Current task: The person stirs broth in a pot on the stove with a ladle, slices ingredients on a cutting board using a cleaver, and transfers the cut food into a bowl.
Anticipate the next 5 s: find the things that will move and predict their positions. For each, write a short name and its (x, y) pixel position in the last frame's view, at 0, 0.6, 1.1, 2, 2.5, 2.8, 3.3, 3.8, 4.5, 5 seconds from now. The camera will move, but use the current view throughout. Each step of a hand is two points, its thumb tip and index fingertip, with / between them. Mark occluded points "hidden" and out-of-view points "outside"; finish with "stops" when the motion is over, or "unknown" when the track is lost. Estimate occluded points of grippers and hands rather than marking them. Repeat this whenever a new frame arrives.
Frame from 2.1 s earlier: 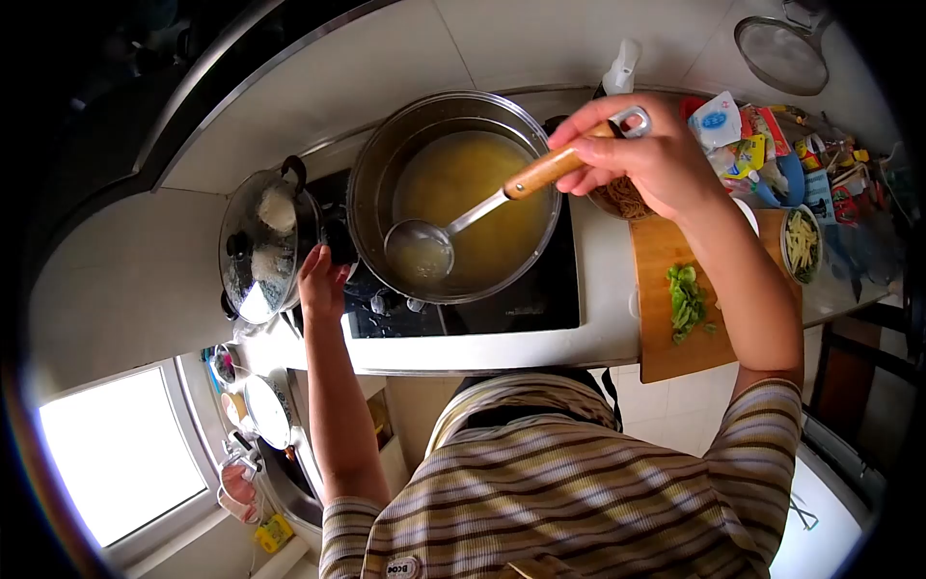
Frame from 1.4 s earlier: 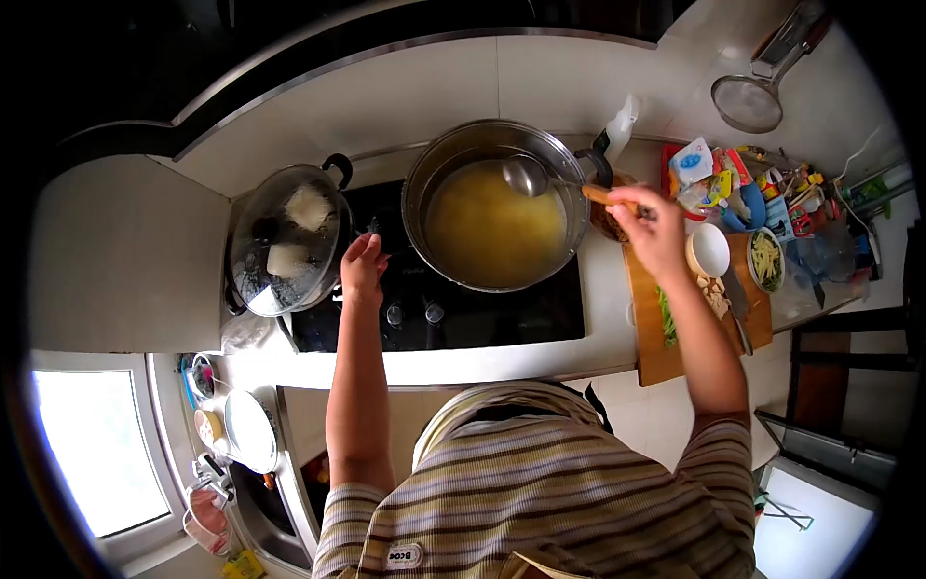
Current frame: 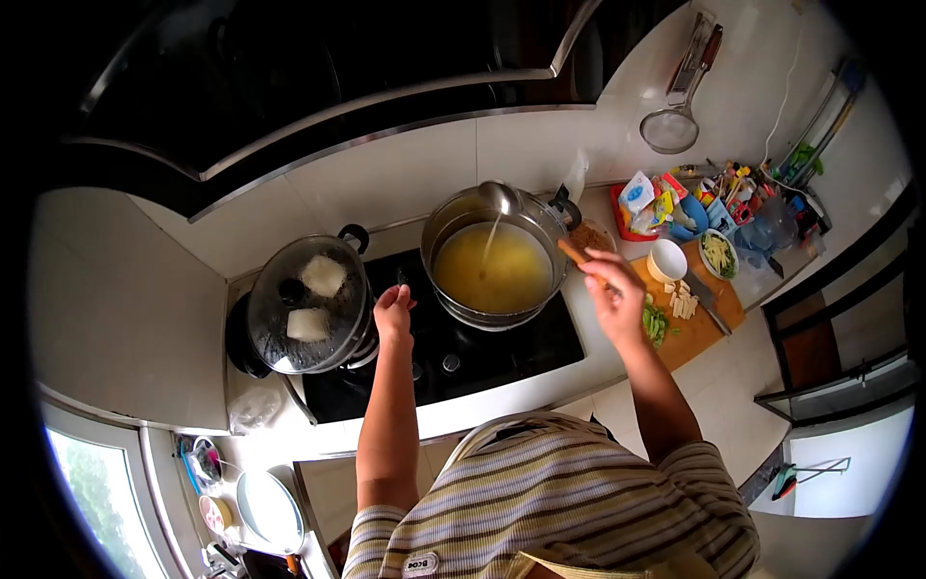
metal ladle with wooden handle: (543, 232) (542, 278) (523, 252) (551, 286) (505, 251) (537, 253) (541, 264) (532, 277) (557, 240) (541, 271)
right hand: (590, 276)/(590, 265) (575, 276)/(573, 275) (574, 259)/(569, 256) (574, 268)/(574, 267) (541, 225)/(533, 232) (567, 242)/(561, 245) (569, 274)/(565, 266) (586, 278)/(575, 275) (576, 280)/(573, 269) (573, 275)/(568, 271)

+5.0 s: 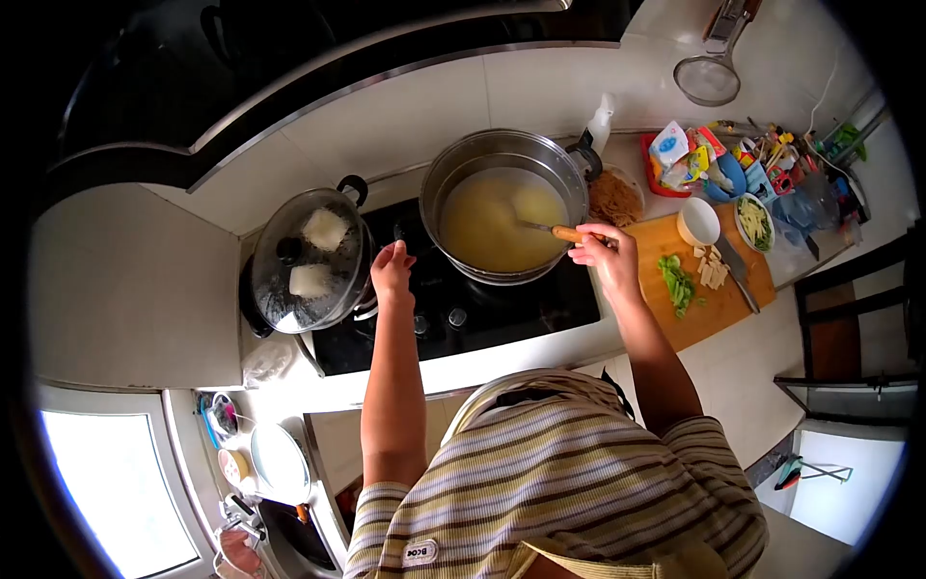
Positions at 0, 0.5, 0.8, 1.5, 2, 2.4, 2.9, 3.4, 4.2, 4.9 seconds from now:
metal ladle with wooden handle: (547, 229) (565, 214) (569, 219) (542, 260) stops
glass lid with black knob: (307, 259) (307, 259) (307, 259) (307, 259) (306, 261) (256, 253) (216, 401) (261, 490) (256, 484) (298, 269)
left hand: (400, 241)/(402, 244) (401, 241)/(403, 243) (401, 241)/(403, 243) (321, 300)/(326, 295) (299, 243)/(284, 238) (223, 249)/(219, 253) (198, 403)/(195, 408) (244, 495)/(239, 500) (236, 491)/(230, 493) (270, 260)/(263, 253)
right hand: (585, 234)/(580, 229) (634, 242)/(625, 231) (616, 290)/(610, 273) (579, 310)/(562, 302) (543, 312)/(526, 279) (390, 254)/(393, 250) (338, 232)/(342, 227) (302, 289)/(277, 277) (290, 276)/(243, 272) (427, 166)/(428, 158)

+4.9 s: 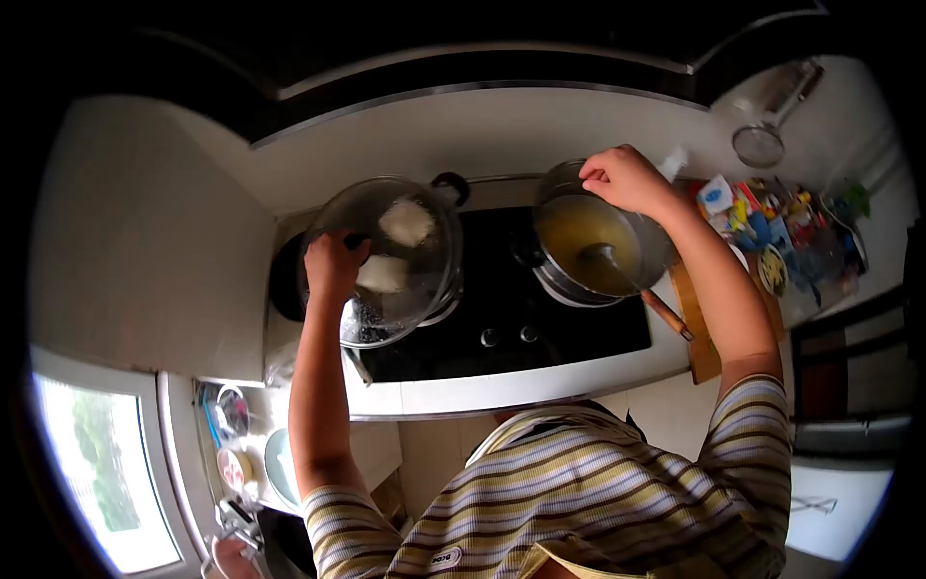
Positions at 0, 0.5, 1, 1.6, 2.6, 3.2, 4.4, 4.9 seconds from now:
glass lid with black knob: (379, 261) (386, 250) (385, 251) (385, 251) (597, 196) (611, 203) stops
steel steamer pan with black handles: (391, 253) (391, 253) (391, 253) (388, 255) (594, 204) (602, 211) stops
left hand: (368, 243)/(355, 234) (390, 229)/(377, 220) (287, 286)/(296, 290) (293, 295)/(309, 302) (489, 184)/(503, 202) (512, 192)/(524, 207) (631, 378)/(628, 384) (726, 348)/(723, 347)
right hand: (589, 184)/(587, 177) (677, 233)/(676, 225) (670, 243)/(671, 239) (451, 182)/(457, 184) (684, 169)/(679, 167) (689, 181)/(684, 177) (756, 366)/(749, 379) (766, 360)/(765, 362)

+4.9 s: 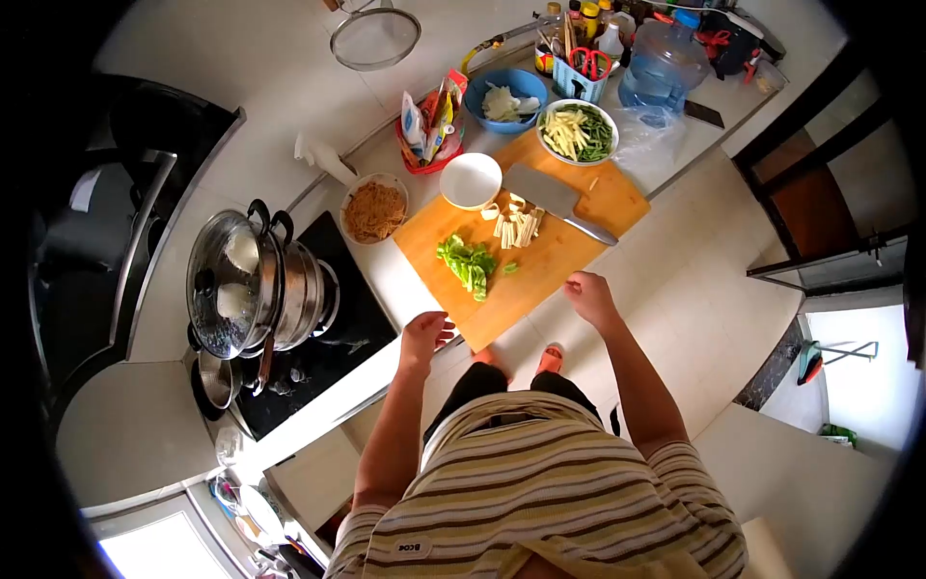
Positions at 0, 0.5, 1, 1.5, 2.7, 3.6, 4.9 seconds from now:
small white and yellow bowl: (470, 181) (470, 180) (403, 238) (396, 263) (354, 561) outside (344, 486)
left hand: (441, 319)/(447, 314) (462, 198)/(463, 205) (400, 267)/(403, 266) (402, 291)/(409, 291) (377, 565)/(367, 558) outside (353, 512)/(359, 501)
right hand: (565, 285)/(570, 286) (594, 259)/(599, 260) (582, 209)/(584, 208) (573, 213)/(569, 200) (356, 557)/(340, 535) outside/(283, 576) (492, 521)/(496, 515)

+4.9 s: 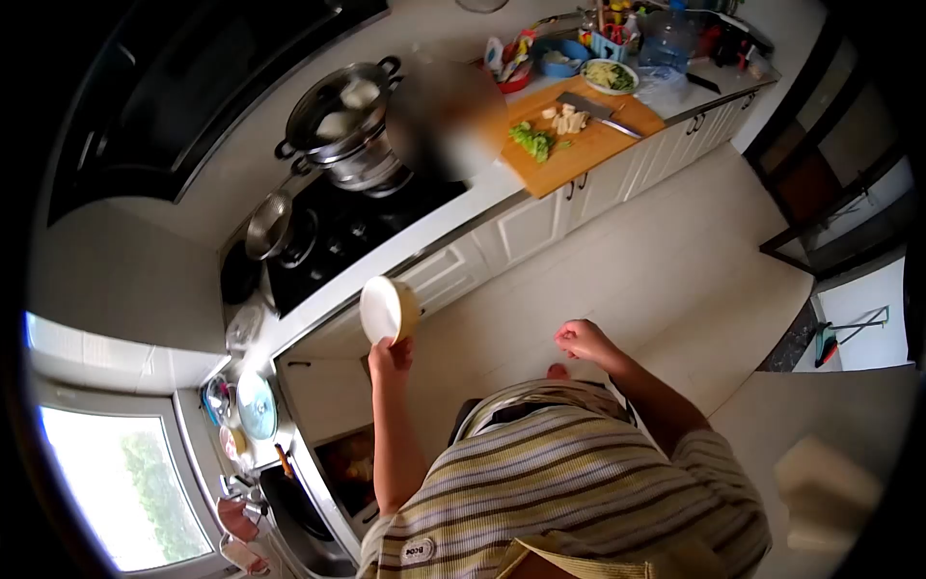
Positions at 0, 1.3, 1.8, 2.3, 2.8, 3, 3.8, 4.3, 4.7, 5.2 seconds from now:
small white and yellow bowl: (388, 310) (489, 117) stops
steel cleaver: (590, 109) (586, 106) (583, 103) (578, 133) (578, 139) (566, 140) (511, 105) (585, 86) (603, 101) (564, 128)
pile of chopped green pepper: (531, 139) (531, 139) (531, 139) (546, 143) (548, 144) (544, 147) (492, 110) (490, 121) stops
pale folded tofu skin strip: hidden hidden hidden hidden hidden hidden hidden (551, 93) (557, 104) (550, 124)
left hand: (391, 338)/(400, 332) (497, 129)/(485, 141) (555, 122)/(536, 104) (562, 137)/(544, 119) (565, 137)/(548, 116) (558, 136)/(544, 122) (501, 92)/(493, 85) (516, 95)/(516, 91) (575, 116)/(572, 111) (551, 135)/(550, 131)
right hand: (557, 343)/(559, 343) (615, 116)/(616, 103) (611, 115)/(604, 97) (604, 139)/(608, 139) (600, 145)/(602, 147) (587, 146)/(588, 149) (528, 110)/(527, 110) (605, 90)/(607, 92) (630, 100)/(635, 100) (592, 114)/(597, 113)

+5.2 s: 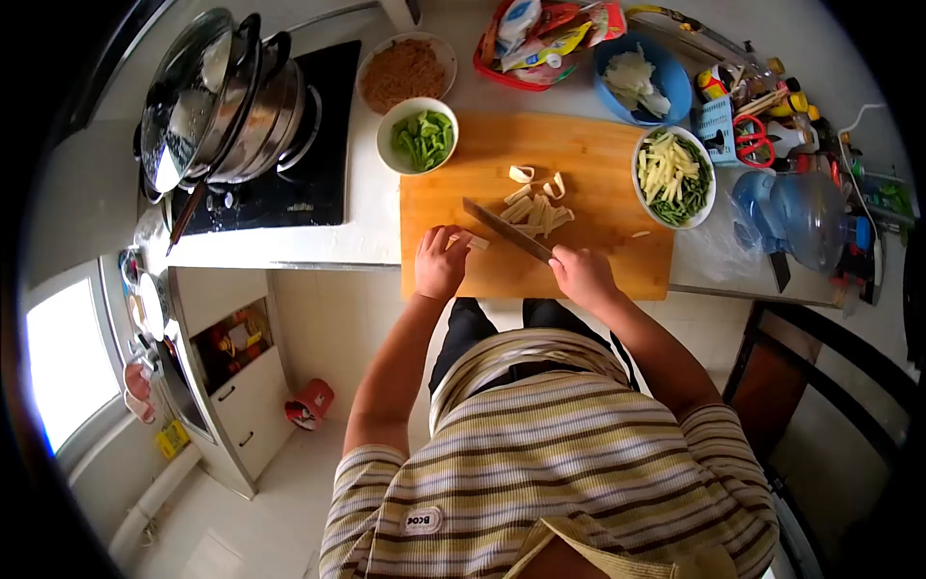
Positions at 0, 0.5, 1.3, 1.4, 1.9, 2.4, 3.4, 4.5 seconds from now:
steel cleaver: (508, 232) (478, 244) (469, 238) (467, 239) (479, 227) (457, 239) (485, 225) (461, 240)
pale folded tofu skin strip: hidden hidden hidden hidden (510, 194) (520, 193) (464, 230) (464, 238)
left hand: (464, 246)/(470, 240) (458, 249)/(462, 245) (453, 251)/(456, 248) (453, 249)/(457, 245) (455, 242)/(458, 235) (521, 224)/(521, 225) (450, 245)/(453, 232) (446, 246)/(450, 238)
right hand: (552, 262)/(561, 264) (524, 278)/(528, 279) (514, 282)/(508, 266) (515, 287)/(509, 272) (518, 277)/(516, 255) (510, 282)/(501, 270) (532, 271)/(525, 253) (513, 274)/(505, 261)

